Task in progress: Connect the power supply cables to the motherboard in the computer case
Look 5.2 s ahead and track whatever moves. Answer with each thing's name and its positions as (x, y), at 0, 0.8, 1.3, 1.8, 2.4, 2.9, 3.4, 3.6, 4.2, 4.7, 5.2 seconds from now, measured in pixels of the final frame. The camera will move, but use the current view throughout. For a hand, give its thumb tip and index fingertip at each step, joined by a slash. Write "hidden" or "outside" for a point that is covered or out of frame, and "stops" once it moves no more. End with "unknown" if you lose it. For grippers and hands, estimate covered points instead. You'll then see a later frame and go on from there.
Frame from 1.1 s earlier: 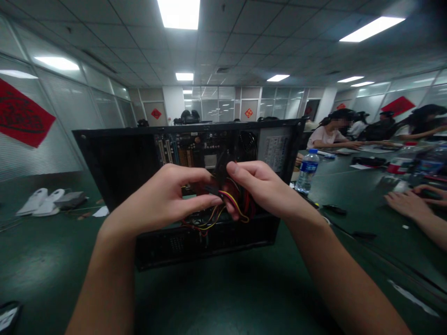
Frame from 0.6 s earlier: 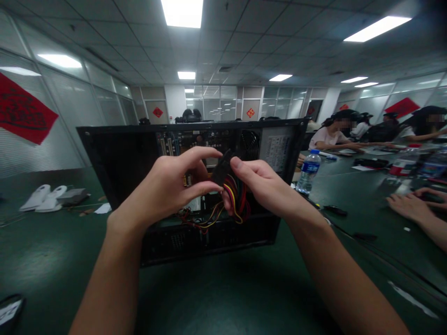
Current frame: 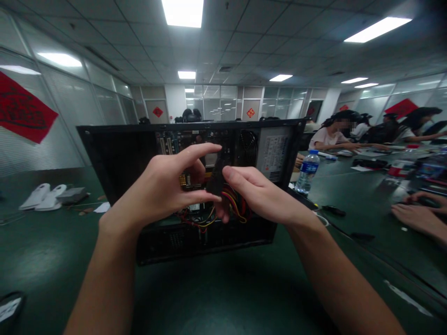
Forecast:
multicolored power supply cable bundle with black connector: (229, 195) (234, 221) (236, 200) (229, 190) (227, 194) (226, 190) (226, 200) (226, 200) (220, 189) (228, 197) (228, 199)
left hand: (217, 197)/(221, 151) (236, 196)/(243, 185) (235, 212)/(242, 174) (228, 209)/(240, 172) (221, 195)/(233, 150) (211, 194)/(227, 151) (209, 197)/(232, 161) (210, 198)/(228, 168) (215, 203)/(220, 183) (216, 194)/(224, 165) (214, 195)/(229, 171)
right hand: (219, 169)/(215, 201) (229, 194)/(215, 228) (223, 172)/(214, 190) (202, 200)/(213, 204) (219, 170)/(216, 175) (223, 174)/(214, 176) (214, 183)/(216, 191) (213, 183)/(212, 186) (209, 198)/(215, 177) (215, 188)/(224, 167) (216, 183)/(226, 172)

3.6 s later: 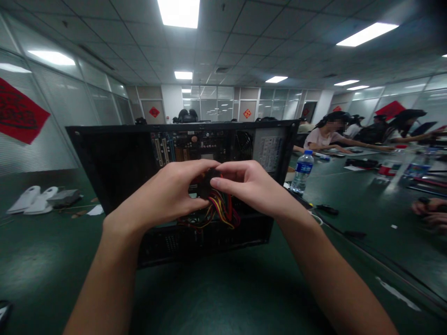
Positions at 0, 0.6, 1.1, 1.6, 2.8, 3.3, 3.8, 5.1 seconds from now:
multicolored power supply cable bundle with black connector: (221, 201) (216, 190) (224, 199) (224, 200) (217, 190) (216, 196) (218, 188) (227, 202)
left hand: (206, 200)/(223, 169) (210, 205)/(216, 185) (212, 196)/(219, 167) (210, 196)/(224, 172) (200, 176)/(206, 167) (206, 184)/(215, 176) (208, 181)/(216, 169) (212, 191)/(223, 175)
right hand: (208, 185)/(207, 187) (204, 200)/(210, 178) (210, 190)/(220, 169) (211, 185)/(222, 173) (224, 171)/(226, 172) (224, 180)/(225, 179) (224, 171)/(216, 162) (217, 185)/(213, 178)

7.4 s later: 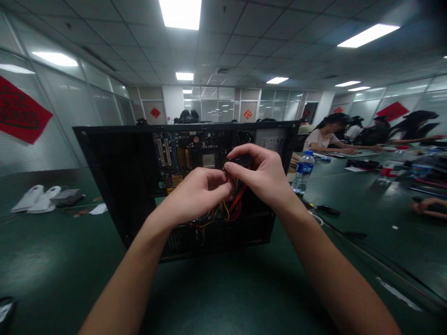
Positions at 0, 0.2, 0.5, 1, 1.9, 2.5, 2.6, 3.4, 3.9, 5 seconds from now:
multicolored power supply cable bundle with black connector: (233, 195) (231, 193) (229, 192) (223, 185) (231, 182) (220, 187) (220, 187) (211, 179) (221, 172) (219, 180)
left hand: (236, 188)/(232, 198) (229, 185)/(225, 197) (238, 181)/(233, 191) (228, 169)/(224, 183) (235, 171)/(222, 185) (230, 170)/(220, 181) (232, 170)/(221, 181) (223, 162)/(212, 175) (229, 185)/(230, 175) (227, 187)/(222, 195)
right hand: (225, 165)/(226, 161) (225, 164)/(227, 160) (226, 160)/(225, 159) (223, 177)/(225, 173) (236, 183)/(243, 192) (216, 180)/(231, 191) (216, 180)/(231, 192) (207, 181)/(212, 182) (218, 167)/(225, 175) (222, 165)/(234, 183)

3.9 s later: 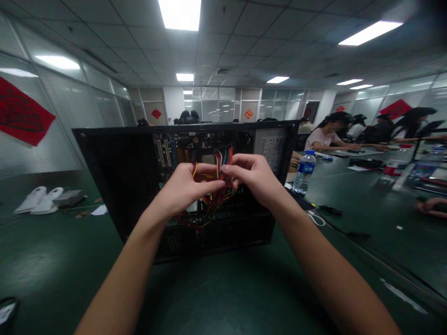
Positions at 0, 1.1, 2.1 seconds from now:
multicolored power supply cable bundle with black connector: (220, 173) (218, 181) (223, 182)
left hand: (228, 185)/(230, 176) (227, 188)/(221, 196) (227, 184)/(214, 194)
right hand: (217, 168)/(224, 176) (221, 165)/(233, 183) (222, 183)/(229, 190)

